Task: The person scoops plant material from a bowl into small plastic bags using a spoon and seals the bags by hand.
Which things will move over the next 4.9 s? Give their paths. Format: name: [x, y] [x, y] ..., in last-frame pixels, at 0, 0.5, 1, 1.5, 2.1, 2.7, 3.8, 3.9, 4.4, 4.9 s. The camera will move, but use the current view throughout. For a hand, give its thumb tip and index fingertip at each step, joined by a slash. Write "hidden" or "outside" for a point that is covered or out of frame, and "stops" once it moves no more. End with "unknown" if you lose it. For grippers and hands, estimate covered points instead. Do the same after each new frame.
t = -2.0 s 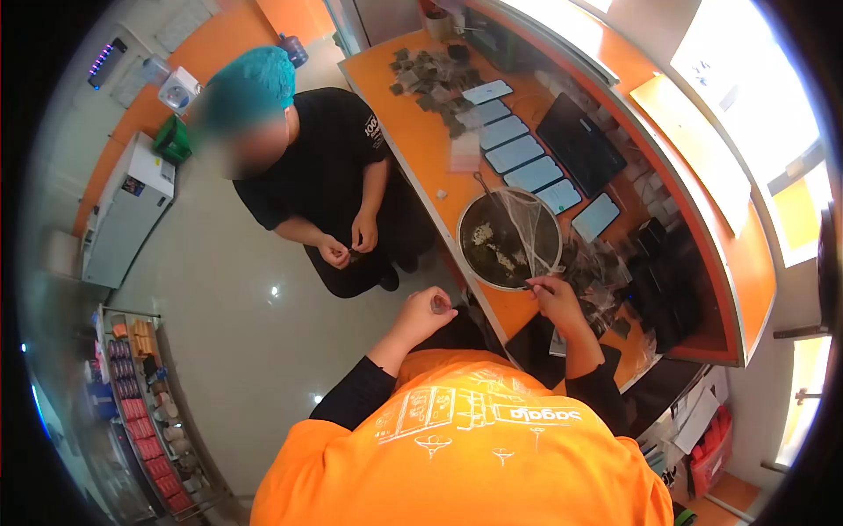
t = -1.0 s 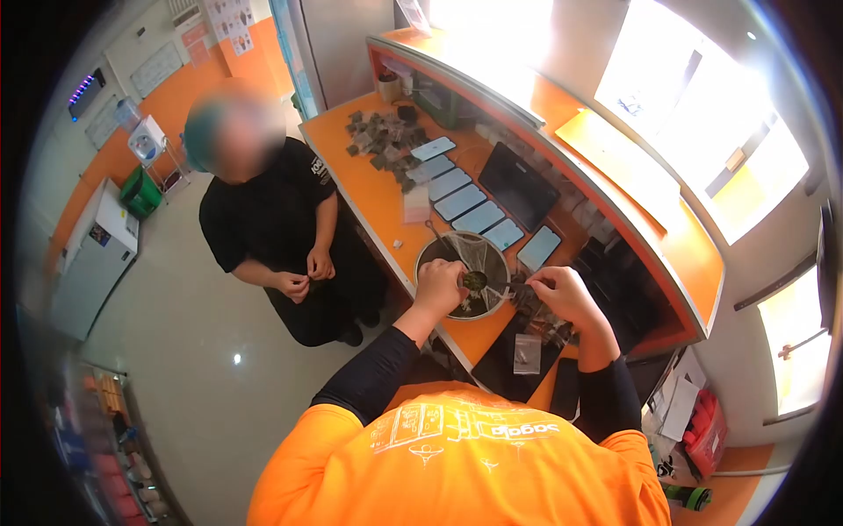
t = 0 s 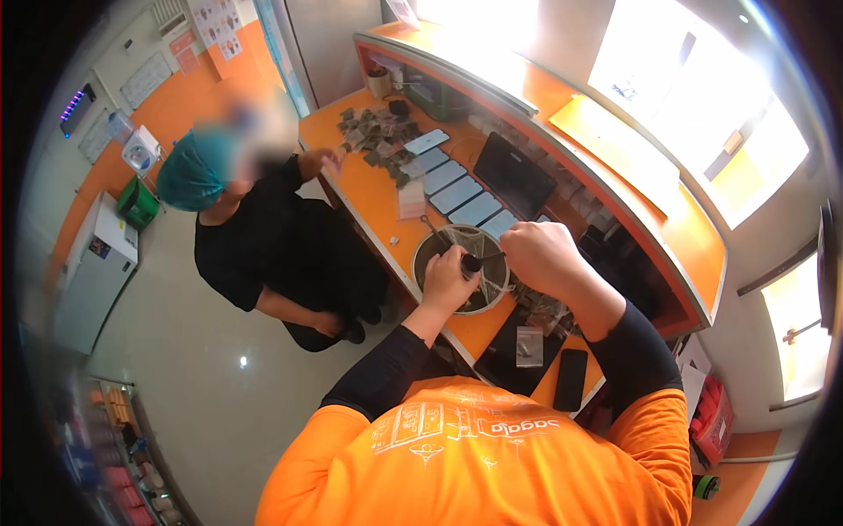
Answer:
black long-handled spoon: [487, 258] [474, 270] [463, 285] [481, 284] [489, 272] [485, 254] [544, 340] stops
small clear plastic bag: [468, 268] [398, 295] [384, 311] [411, 295] [458, 275] [455, 265] [533, 341] [536, 344] [537, 345] [521, 351]
left hand: [478, 273]/[466, 256] [413, 298]/[397, 286] [381, 293]/[380, 289] [426, 301]/[413, 292] [466, 277]/[455, 259] [462, 267]/[451, 255] [538, 354]/[554, 328] [545, 353]/[551, 326] [531, 372]/[531, 362] [517, 352]/[515, 348]
right hand: [517, 254]/[521, 256] [503, 276]/[500, 271] [475, 309]/[469, 303] [500, 297]/[492, 297] [522, 286]/[517, 280] [524, 273]/[519, 268] [518, 351]/[517, 336] [532, 352]/[531, 343] [540, 351]/[539, 348] [528, 355]/[527, 353]

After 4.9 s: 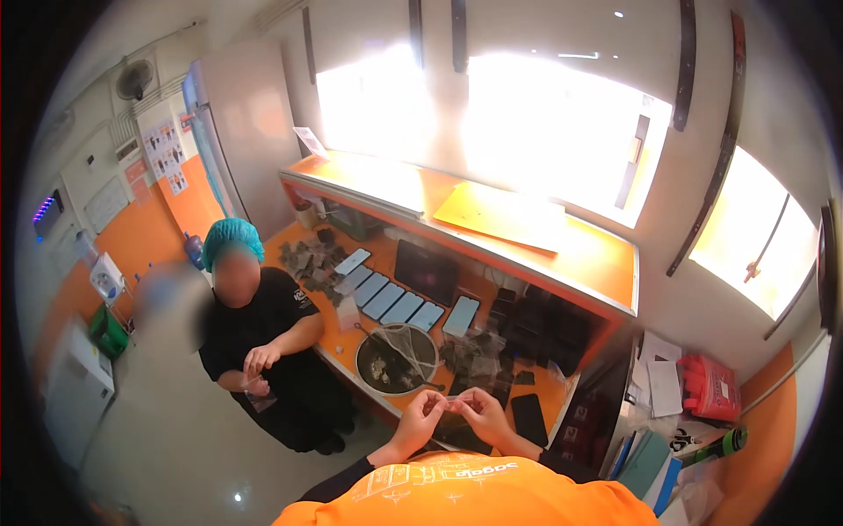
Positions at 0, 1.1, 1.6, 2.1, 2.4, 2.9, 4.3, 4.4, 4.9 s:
small clear plastic bag: [449, 402] hidden hidden hidden hidden hidden [448, 406] [453, 410] [494, 355]
left hand: [444, 403]/[443, 401] [442, 399]/[441, 396] [442, 395]/[443, 395] [442, 395]/[438, 394] [443, 391]/[439, 390] [436, 402]/[430, 402] [431, 407]/[431, 404] [437, 411]/[437, 409] [398, 423]/[400, 421]
right hand: [457, 404]/[457, 403] [447, 401]/[447, 397] [446, 398]/[446, 395] [446, 392]/[446, 392] [445, 392]/[445, 394] [444, 400]/[449, 400] [462, 405]/[464, 405] [467, 409]/[467, 408] [512, 352]/[513, 350]

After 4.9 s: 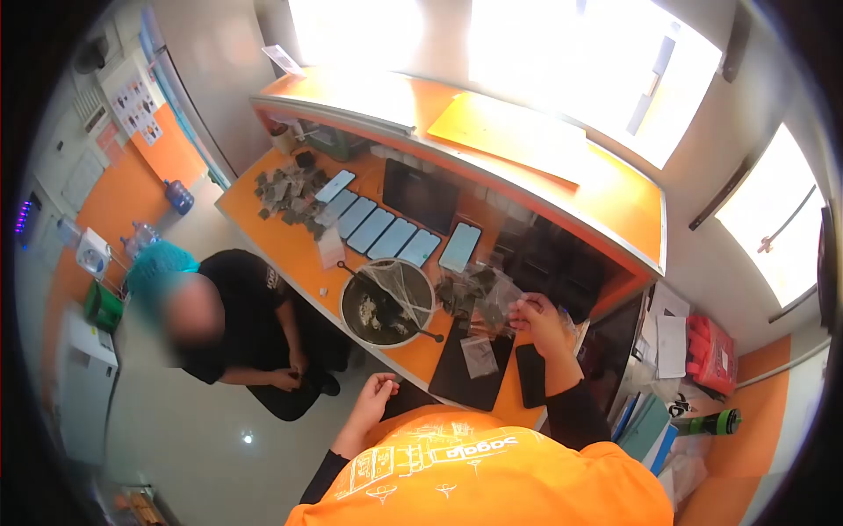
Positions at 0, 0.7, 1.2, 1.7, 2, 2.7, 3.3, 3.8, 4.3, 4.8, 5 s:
small clear plastic bag: [479, 356] [477, 357] [486, 352] [453, 384] [426, 391] [441, 387] [433, 394] [432, 397] [427, 386] [435, 384] [436, 384]
left hand: [391, 382]/[394, 378] [394, 380]/[396, 375] [410, 379]/[416, 372] [427, 385]/[428, 384] [414, 384]/[416, 384] [433, 385]/[434, 385] [426, 386]/[428, 384] [425, 387]/[419, 385] [426, 384]/[419, 381] [431, 379]/[432, 382] [431, 380]/[431, 384]
right hand: [523, 302]/[522, 297] [478, 366]/[485, 356] [505, 337]/[499, 340] [474, 367]/[471, 359] [496, 318]/[504, 312] [494, 352]/[491, 344] [440, 392]/[440, 385] [447, 382]/[452, 363] [426, 398]/[425, 381] [435, 385]/[431, 384] [438, 383]/[433, 385]

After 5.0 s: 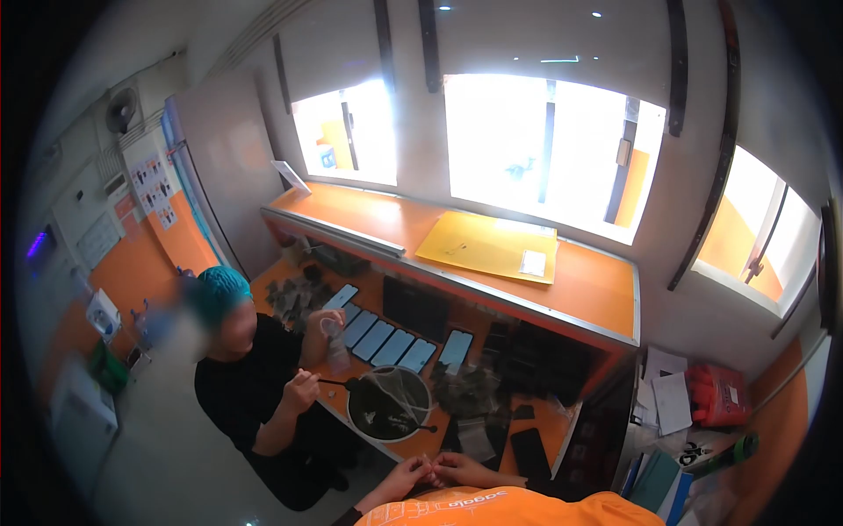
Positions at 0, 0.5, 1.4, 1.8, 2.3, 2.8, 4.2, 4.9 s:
left hand: [429, 466]/[430, 469] [433, 471]/[427, 466] [428, 474]/[429, 471] [428, 476]/[429, 473] [433, 483]/[424, 477] [424, 475]/[419, 453] [426, 469]/[424, 441] [453, 483]/[451, 457]
right hand: [435, 468]/[431, 470] [430, 469]/[429, 469] [430, 474]/[421, 471] [431, 476]/[425, 470] [429, 473]/[435, 469] [433, 474]/[441, 464] [433, 467]/[438, 456] [441, 469]/[441, 452]

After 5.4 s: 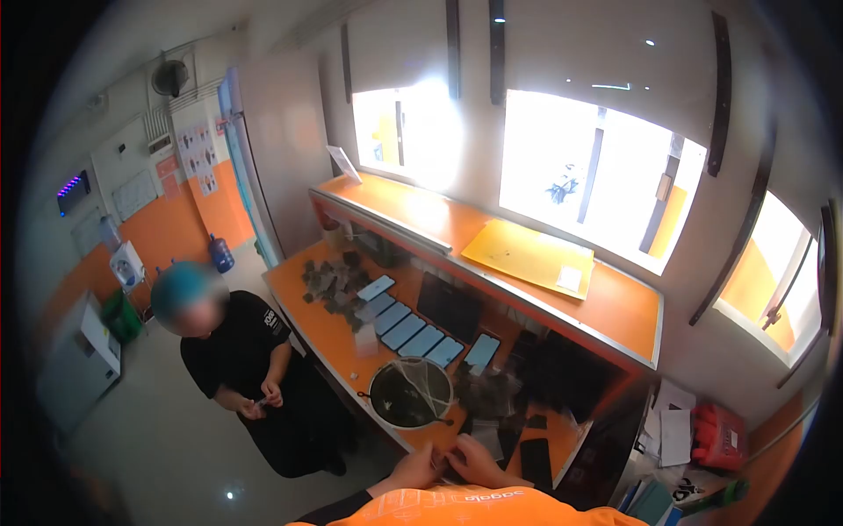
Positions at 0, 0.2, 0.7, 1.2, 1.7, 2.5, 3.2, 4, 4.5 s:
black long-handled spoon: [436, 417] [436, 417] [436, 417] [436, 417] [428, 409] [416, 404] [410, 405] [403, 417] [418, 414]
small clear plastic bag: [443, 459] [436, 461] [419, 465] [403, 467] [381, 460] [360, 379] [364, 369] [354, 397] [364, 446]
left hand: [447, 464]/[435, 454] [443, 467]/[434, 453] [441, 475]/[439, 464] [412, 476]/[405, 467] [390, 462]/[383, 458] [371, 378]/[365, 376] [373, 369]/[368, 365] [361, 395]/[355, 391] [375, 448]/[366, 441]
right hand: [450, 456]/[451, 450] [441, 467]/[436, 461] [439, 475]/[433, 469] [459, 427]/[459, 416] [430, 419]/[437, 408] [425, 414]/[420, 405] [422, 419]/[410, 405] [423, 425]/[416, 419] [421, 424]/[421, 414]

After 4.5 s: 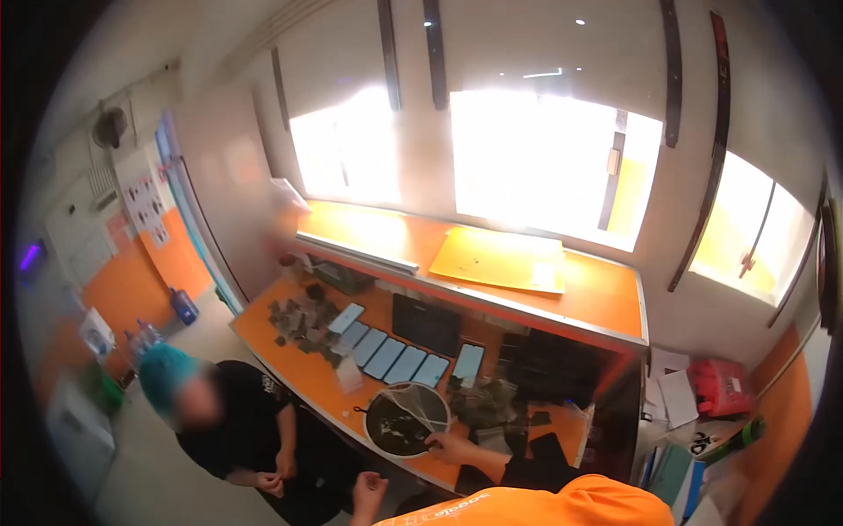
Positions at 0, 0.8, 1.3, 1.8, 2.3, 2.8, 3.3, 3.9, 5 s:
black long-handled spoon: [421, 439] [439, 439] [439, 439] [439, 439] hidden hidden hidden [424, 437] [433, 435]
small clear plastic bag: [375, 483] [421, 473] [432, 471] [439, 480] hidden hidden hidden [383, 493] [381, 493]
left hand: [387, 482]/[376, 477] [438, 478]/[429, 469] [446, 479]/[437, 467] [451, 487]/[440, 476] [455, 499]/[456, 481] unknown
right hand: [427, 449]/[424, 439] [457, 447]/[452, 440] [434, 482]/[432, 478] [439, 490]/[438, 484] [442, 487]/[438, 486] [429, 476]/[424, 479] [428, 462]/[421, 458] [432, 436]/[441, 427] [446, 437]/[444, 437]

